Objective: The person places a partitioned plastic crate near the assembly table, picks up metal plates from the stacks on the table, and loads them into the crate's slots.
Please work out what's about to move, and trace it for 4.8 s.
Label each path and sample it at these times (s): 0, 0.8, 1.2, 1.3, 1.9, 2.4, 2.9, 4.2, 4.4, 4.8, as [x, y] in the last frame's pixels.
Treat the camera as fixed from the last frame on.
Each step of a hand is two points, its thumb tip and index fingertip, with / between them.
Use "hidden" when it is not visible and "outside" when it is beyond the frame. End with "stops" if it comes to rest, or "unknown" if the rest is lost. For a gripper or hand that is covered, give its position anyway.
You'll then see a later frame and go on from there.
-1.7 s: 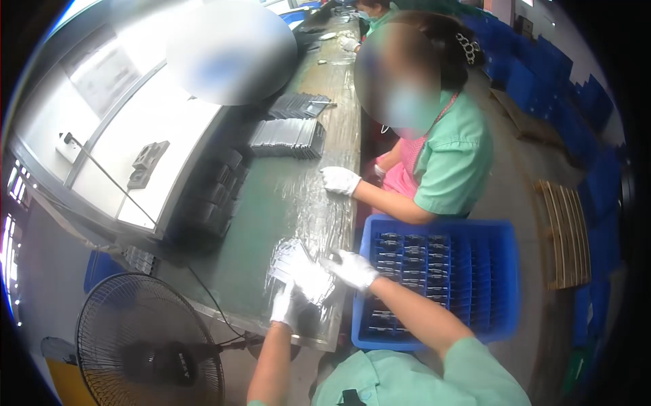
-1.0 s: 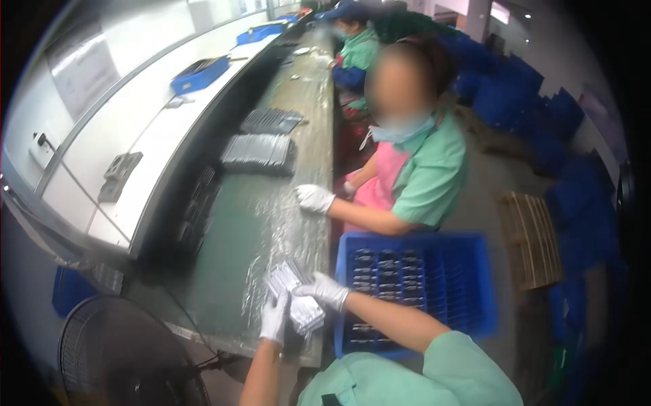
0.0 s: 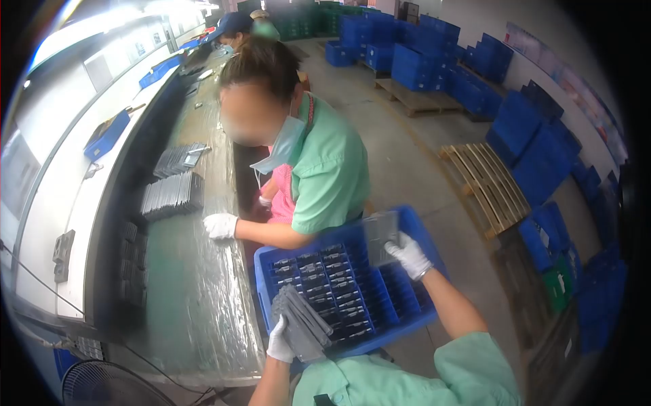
small stack of metal plates: [302, 322] [261, 324] [263, 325] [264, 326] [278, 321] [315, 319] [310, 317] [317, 323] stops
metal plate: [381, 239] [363, 230] [358, 234] [354, 233] [365, 232] hidden hidden hidden hidden hidden
metal plate: hidden hidden hidden hidden hidden [332, 295] [366, 243] hidden hidden hidden
left hand: [280, 315]/[296, 308] [235, 323]/[247, 309] [239, 325]/[251, 311] [239, 326]/[252, 312] [252, 319]/[265, 305] [296, 307]/[310, 303] [286, 309]/[300, 302] [298, 309]/[313, 306] stops
right hand: [384, 246]/[383, 238] [364, 233]/[361, 224] [361, 239]/[354, 225] [360, 237]/[353, 226] [368, 232]/[367, 224] [330, 291]/[333, 286] [366, 247]/[363, 236] [385, 237]/[381, 225] [377, 240]/[372, 229] [386, 244]/[380, 238]

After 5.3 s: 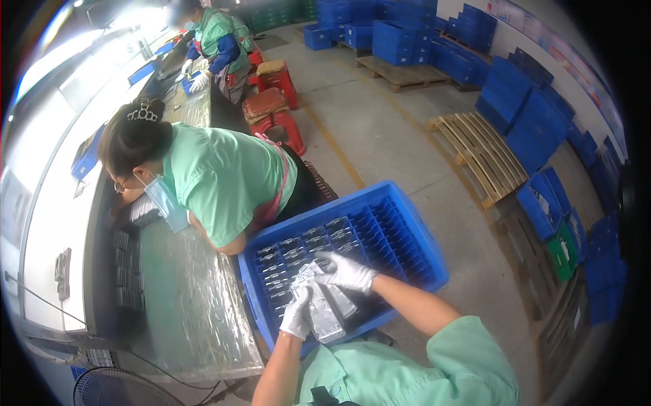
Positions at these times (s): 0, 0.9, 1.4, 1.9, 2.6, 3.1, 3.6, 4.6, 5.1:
small stack of metal plates: [320, 302] [311, 301] [292, 311] [332, 297] [344, 285] [300, 293] [260, 306] hidden hidden
metal plate: hidden hidden hidden hidden hidden [363, 272] [354, 258] hidden hidden
left hand: [306, 291]/[312, 285] [281, 286]/[309, 279] [273, 294]/[295, 295] [318, 283]/[324, 280] [343, 282]/[339, 271] [303, 286]/[300, 280] [265, 297]/[262, 291] [159, 345]/[160, 343] [112, 325]/[116, 322]
right hand: [321, 277]/[321, 254] [336, 265]/[339, 241] [347, 248]/[348, 240] [339, 281]/[338, 263] [348, 281]/[344, 257] [375, 264]/[371, 258] [349, 264]/[351, 250] [179, 358]/[179, 358] [146, 313]/[156, 300]

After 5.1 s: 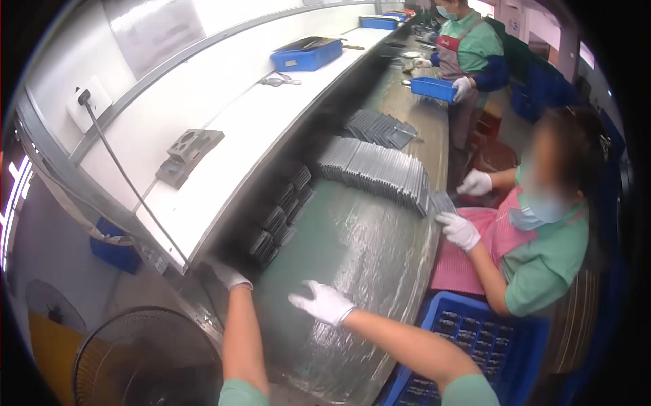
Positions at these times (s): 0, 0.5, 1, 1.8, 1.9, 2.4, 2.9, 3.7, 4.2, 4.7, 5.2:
thick stack of metal plates: [262, 249] [262, 249] [261, 259] [338, 291] [343, 294] [338, 304] [334, 329] [421, 383] [429, 395] [438, 394] hidden
left hand: [210, 252]/[212, 245] [209, 225]/[219, 224] [206, 237]/[221, 232] [284, 259]/[306, 256] [288, 260]/[310, 257] [317, 289]/[337, 284] [299, 318]/[315, 306] [380, 372]/[402, 354] [391, 387]/[410, 369] [400, 383]/[422, 368] unknown
right hand: [293, 299]/[308, 282] [275, 232]/[279, 243] [258, 251]/[280, 260] [353, 305]/[347, 306] [360, 306]/[353, 306] [347, 274]/[342, 267] [340, 309]/[360, 278] [438, 365]/[441, 337] [449, 379]/[445, 364] [471, 385]/[480, 359] [471, 383]/[479, 357]

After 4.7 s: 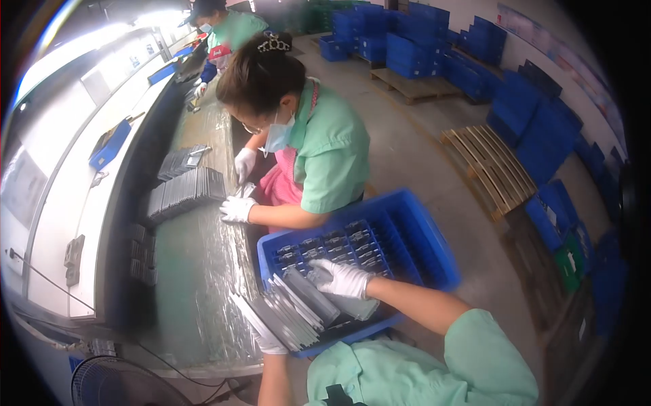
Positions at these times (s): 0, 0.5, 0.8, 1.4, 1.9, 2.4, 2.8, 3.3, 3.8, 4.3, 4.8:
thick stack of metal plates: [285, 311] hidden hidden hidden hidden hidden hidden hidden [328, 294] [333, 290] [340, 289]
metal plate: [346, 296] [341, 298] [362, 260] [388, 268] [399, 273] hidden hidden hidden hidden hidden hidden
metal plate: hidden hidden hidden hidden hidden hidden [338, 278] [394, 293] hidden hidden hidden
metal plate: hidden hidden hidden hidden hidden hidden hidden hidden [364, 283] [423, 267] [430, 275]
right hand: [318, 288]/[314, 264] [316, 286]/[307, 263] [352, 257]/[347, 243] [393, 267]/[390, 255] [413, 267]/[414, 257] [363, 290]/[361, 273] [336, 274]/[339, 271] [397, 298]/[391, 283] [365, 270]/[369, 262] [429, 263]/[429, 253] [434, 277]/[433, 268]

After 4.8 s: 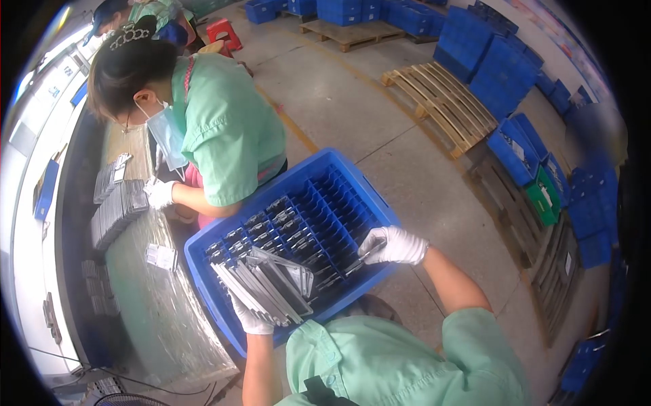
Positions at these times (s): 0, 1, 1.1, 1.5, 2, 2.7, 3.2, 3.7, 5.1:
thick stack of metal plates: [264, 287] [290, 282] [291, 281] [282, 287] [266, 297] [267, 300] [268, 300] [287, 282] [261, 279]
metal plate: hidden [326, 266] [324, 263] [311, 223] [346, 238] [344, 244] [340, 243] hidden hidden
left hand: [229, 290]/[242, 272] [252, 283]/[265, 265] [253, 283]/[266, 266] [246, 283]/[257, 265] [231, 295]/[240, 277] [229, 299]/[239, 280] [233, 298]/[241, 280] [250, 274]/[263, 260] [237, 273]/[256, 264]
right hand: [369, 262]/[366, 250] [299, 248]/[301, 250] [294, 246]/[299, 245] [299, 213]/[305, 200] [348, 234]/[345, 224] [347, 242]/[346, 232] [345, 240]/[341, 235] [289, 251]/[296, 251] [317, 199]/[312, 188]

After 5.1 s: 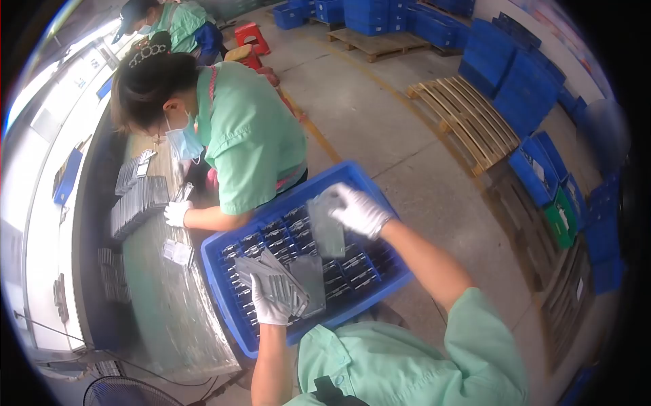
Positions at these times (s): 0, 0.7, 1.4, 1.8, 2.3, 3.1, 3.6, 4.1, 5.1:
thick stack of metal plates: [273, 283] [263, 285] [266, 290] [265, 290] [263, 289] [295, 269] [290, 279] [288, 280] [284, 277]
metal plate: hidden [314, 276] [339, 217] hidden hidden hidden hidden hidden hidden
metal plate: [309, 284] [309, 284] [309, 284] [308, 273] [308, 215] hidden hidden hidden hidden
left hand: [249, 275]/[269, 268] [243, 279]/[267, 267] [249, 283]/[270, 272] [249, 285]/[265, 275] [248, 283]/[262, 273] [279, 259]/[302, 257] [284, 272]/[294, 268] [281, 274]/[291, 270] [272, 268]/[286, 264]
right hand: [332, 212]/[328, 201] [322, 256]/[321, 225] [339, 207]/[337, 200] [300, 267]/[298, 234] [322, 199]/[320, 194] [275, 227]/[280, 223] [320, 177]/[317, 173] [323, 189]/[318, 184] [322, 164]/[324, 156]

